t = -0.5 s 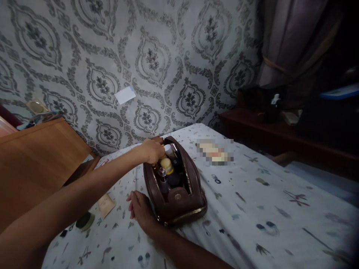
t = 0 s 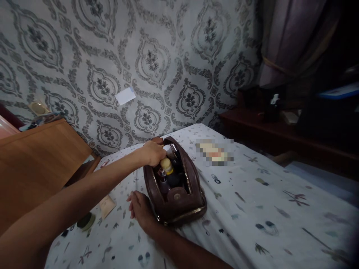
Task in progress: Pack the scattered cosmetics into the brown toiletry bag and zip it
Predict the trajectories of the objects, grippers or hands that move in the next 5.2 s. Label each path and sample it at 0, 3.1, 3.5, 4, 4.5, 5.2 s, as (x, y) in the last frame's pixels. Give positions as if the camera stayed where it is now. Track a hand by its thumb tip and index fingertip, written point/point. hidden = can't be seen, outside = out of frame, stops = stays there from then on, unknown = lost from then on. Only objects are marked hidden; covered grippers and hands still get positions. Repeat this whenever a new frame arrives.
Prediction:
white tube with black cap: hidden (65, 217) (65, 217) (65, 217) (65, 217) (57, 214)
right hand: (133, 193)/(128, 201) (128, 192)/(129, 204) (127, 192)/(129, 204) (122, 193)/(127, 203) (121, 194)/(126, 203) (118, 196)/(123, 205)

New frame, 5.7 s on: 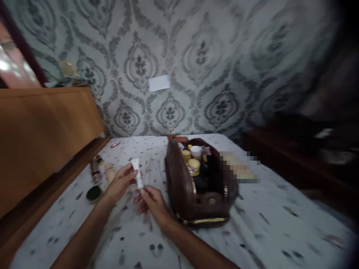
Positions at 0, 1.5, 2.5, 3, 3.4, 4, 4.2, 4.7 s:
white tube with black cap: (137, 174) (138, 174) (145, 178) (139, 178) (137, 177) (136, 178) (137, 178) (134, 179)
left hand: (140, 172)/(142, 167) (142, 181)/(145, 178) (136, 176)/(136, 176) (129, 168)/(132, 170) (128, 168)/(130, 168) (126, 167)/(130, 166) (126, 167)/(130, 166) (125, 165)/(126, 163)
right hand: (141, 187)/(138, 195) (140, 188)/(138, 185) (153, 178)/(145, 184) (147, 180)/(146, 189) (147, 180)/(143, 182) (143, 184)/(144, 180) (143, 186)/(145, 180) (144, 188)/(144, 185)

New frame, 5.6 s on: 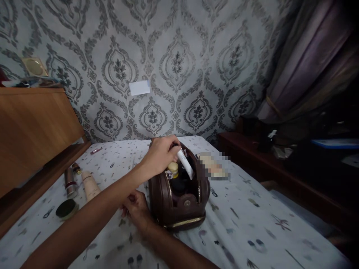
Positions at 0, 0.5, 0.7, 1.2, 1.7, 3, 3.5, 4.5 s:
small green jar with dark lid: (67, 211) (67, 211) (67, 211) (67, 211) (67, 211) (66, 207) (96, 200) (119, 191)
left hand: (179, 147)/(182, 148) (188, 153)/(182, 159) (186, 152)/(182, 161) (182, 151)/(183, 155) (168, 142)/(174, 142) (71, 206)/(65, 200) (96, 206)/(95, 192) (115, 184)/(123, 182)
right hand: (119, 196)/(121, 198) (117, 198)/(121, 203) (116, 199)/(121, 202) (116, 199)/(122, 201) (117, 198)/(120, 200) (116, 198)/(117, 200) (116, 197)/(112, 199) (124, 186)/(122, 196)

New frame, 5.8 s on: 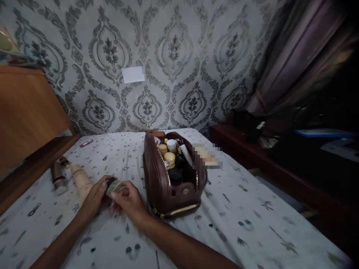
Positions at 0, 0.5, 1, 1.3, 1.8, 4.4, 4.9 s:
left hand: (108, 180)/(114, 181) (105, 178)/(115, 180) (105, 178)/(114, 182) (105, 178)/(116, 179) (105, 179)/(116, 178) (103, 177)/(113, 182) (100, 177)/(111, 179)

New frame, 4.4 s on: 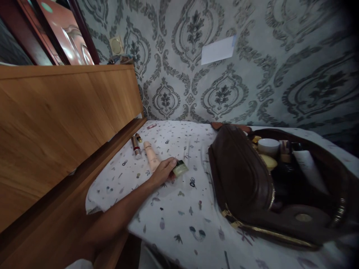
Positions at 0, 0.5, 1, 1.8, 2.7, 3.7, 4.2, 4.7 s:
small green jar with dark lid: (179, 169) (179, 166) (178, 168) (181, 169) (255, 149) (298, 186) (294, 186) (286, 184)
left hand: (177, 159)/(180, 166) (175, 157)/(179, 163) (175, 158)/(174, 167) (179, 163)/(184, 160) (264, 148)/(257, 131) (304, 192)/(326, 186) (293, 187)/(317, 180) (304, 157)/(308, 149)

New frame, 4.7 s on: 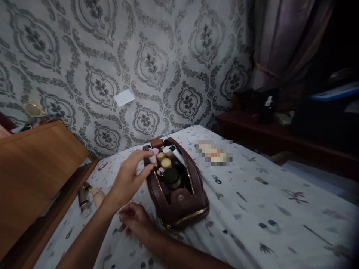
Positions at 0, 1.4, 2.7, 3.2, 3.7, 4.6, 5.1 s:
left hand: (152, 164)/(155, 157) (172, 189)/(175, 185) (131, 191)/(136, 188) (120, 237)/(136, 221) (86, 247)/(94, 228) (91, 188)/(94, 187) (94, 180)/(101, 177)

